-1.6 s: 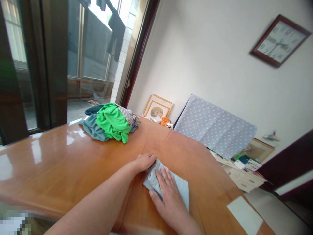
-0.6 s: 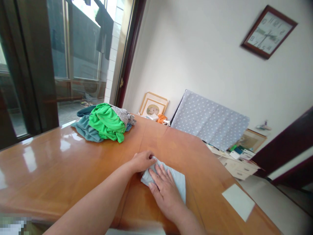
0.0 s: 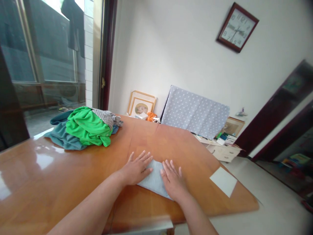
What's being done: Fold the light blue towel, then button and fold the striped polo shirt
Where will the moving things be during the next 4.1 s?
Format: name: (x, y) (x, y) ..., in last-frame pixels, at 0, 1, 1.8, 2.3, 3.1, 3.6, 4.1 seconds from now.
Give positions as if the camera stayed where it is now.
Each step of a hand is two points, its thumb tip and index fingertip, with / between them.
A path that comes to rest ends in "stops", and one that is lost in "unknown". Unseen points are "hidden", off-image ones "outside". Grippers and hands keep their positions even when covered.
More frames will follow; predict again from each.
folded light blue towel: (156, 179) (161, 177) (159, 173) (176, 197) (173, 230) (171, 234) outside
left hand: (153, 170)/(154, 158) (162, 182)/(164, 168) (164, 194)/(165, 172) (177, 178)/(175, 172) (163, 205)/(152, 194) (161, 206)/(153, 201) (166, 205)/(156, 182)
right hand: (162, 170)/(162, 162) (184, 180)/(178, 180) (174, 187)/(173, 192) unknown

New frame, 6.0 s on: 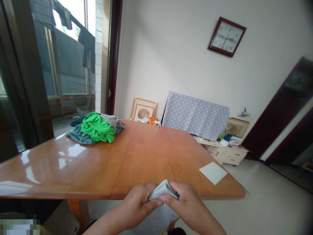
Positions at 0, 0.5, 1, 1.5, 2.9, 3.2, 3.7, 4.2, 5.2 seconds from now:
folded light blue towel: (163, 198) (169, 195) (174, 195) (174, 194) (166, 194) (164, 199) (156, 201) (156, 214) (157, 207)
left hand: (164, 202)/(159, 206) (153, 211)/(155, 186) (147, 185)/(153, 181) (152, 185)/(154, 182) (153, 181)/(149, 182) (152, 183)/(149, 183) (154, 183)/(150, 176) (163, 206)/(163, 196) (156, 193)/(154, 194)
right hand: (163, 199)/(165, 193) (184, 183)/(181, 183) (192, 183)/(187, 174) (193, 181)/(189, 172) (186, 183)/(180, 179) (186, 183)/(181, 182) (179, 199)/(177, 200) (160, 224)/(160, 199) (162, 213)/(159, 205)

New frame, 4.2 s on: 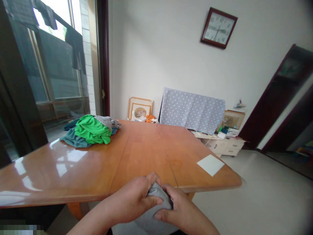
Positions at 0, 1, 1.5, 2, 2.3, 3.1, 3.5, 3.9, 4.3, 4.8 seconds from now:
folded light blue towel: (154, 210) (154, 203) (155, 202) (156, 198) (156, 201) (150, 209) (151, 203) (153, 205) (154, 207) (155, 206)
left hand: (160, 201)/(160, 192) (152, 189)/(151, 190) (157, 188)/(158, 193) (159, 204)/(158, 176) (155, 194)/(155, 190) (158, 183)/(157, 190) (159, 181)/(155, 188) (158, 185)/(156, 191) (162, 200)/(156, 191) (156, 199)/(158, 193)
right hand: (158, 219)/(158, 195) (159, 208)/(157, 201) (157, 207)/(158, 201) (158, 205)/(157, 201) (159, 202)/(159, 190) (162, 197)/(164, 198) (162, 200)/(163, 198) (164, 196)/(164, 196) (164, 194)/(164, 194) (160, 207)/(158, 182)

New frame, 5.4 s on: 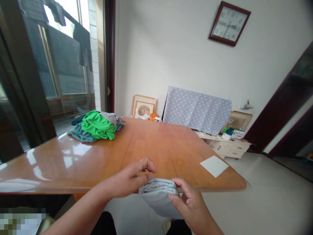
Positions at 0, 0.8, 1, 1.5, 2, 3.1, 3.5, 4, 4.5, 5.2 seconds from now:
folded light blue towel: (160, 197) (164, 194) (165, 197) (168, 197) (166, 198) (162, 192) (159, 185) (165, 152) (160, 158) (162, 162)
left hand: (150, 177)/(154, 173) (149, 211)/(156, 195) (152, 204)/(155, 195) (152, 195)/(153, 188) (150, 195)/(153, 179) (164, 186)/(161, 180) (157, 173)/(153, 169) (153, 149)/(154, 144) (143, 165)/(149, 160) (153, 150)/(154, 149)
right hand: (171, 196)/(169, 186) (175, 194)/(172, 183) (178, 192)/(175, 182) (179, 191)/(176, 181) (179, 190)/(176, 181) (170, 206)/(169, 181) (175, 197)/(174, 195) (180, 155)/(175, 153) (175, 169)/(169, 163) (181, 168)/(177, 164)

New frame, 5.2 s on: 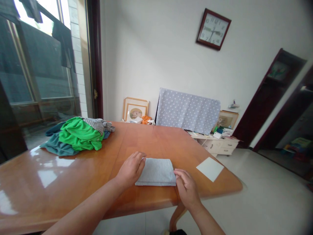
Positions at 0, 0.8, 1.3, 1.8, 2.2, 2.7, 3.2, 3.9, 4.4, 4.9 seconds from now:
left hand: (146, 160)/(147, 158) (159, 173)/(159, 161) (160, 175)/(158, 162) (161, 176)/(158, 162) (161, 176)/(158, 163) (160, 176)/(158, 164) (160, 176)/(159, 164) (160, 178)/(162, 162) (151, 173)/(159, 161) (136, 159)/(140, 157)
right hand: (178, 177)/(173, 173) (182, 168)/(178, 168) (181, 161)/(176, 162) (173, 173)/(173, 172) (169, 161)/(168, 157) (158, 167)/(161, 160) unknown

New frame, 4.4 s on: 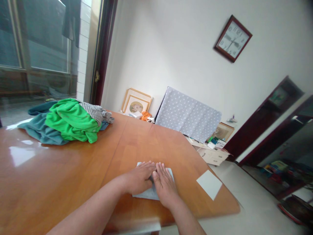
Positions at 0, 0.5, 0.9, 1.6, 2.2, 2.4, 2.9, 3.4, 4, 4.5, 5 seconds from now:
folded light blue towel: (153, 182) (151, 182) (151, 182) (154, 183) (154, 185) (155, 184) (155, 185) (151, 183) (160, 184) stops
left hand: (151, 183)/(161, 169) (136, 161)/(140, 160) (135, 166)/(141, 163) (135, 167)/(141, 164) (138, 164)/(141, 164) (138, 164)/(141, 164) (138, 164)/(141, 163) (137, 161)/(140, 161) (157, 178)/(161, 168) (156, 187)/(159, 170) (156, 187)/(159, 170)
right hand: (154, 174)/(157, 165) (150, 178)/(157, 165) (148, 172)/(155, 162) (142, 179)/(146, 164) (140, 180)/(142, 166) (140, 182)/(143, 166) unknown

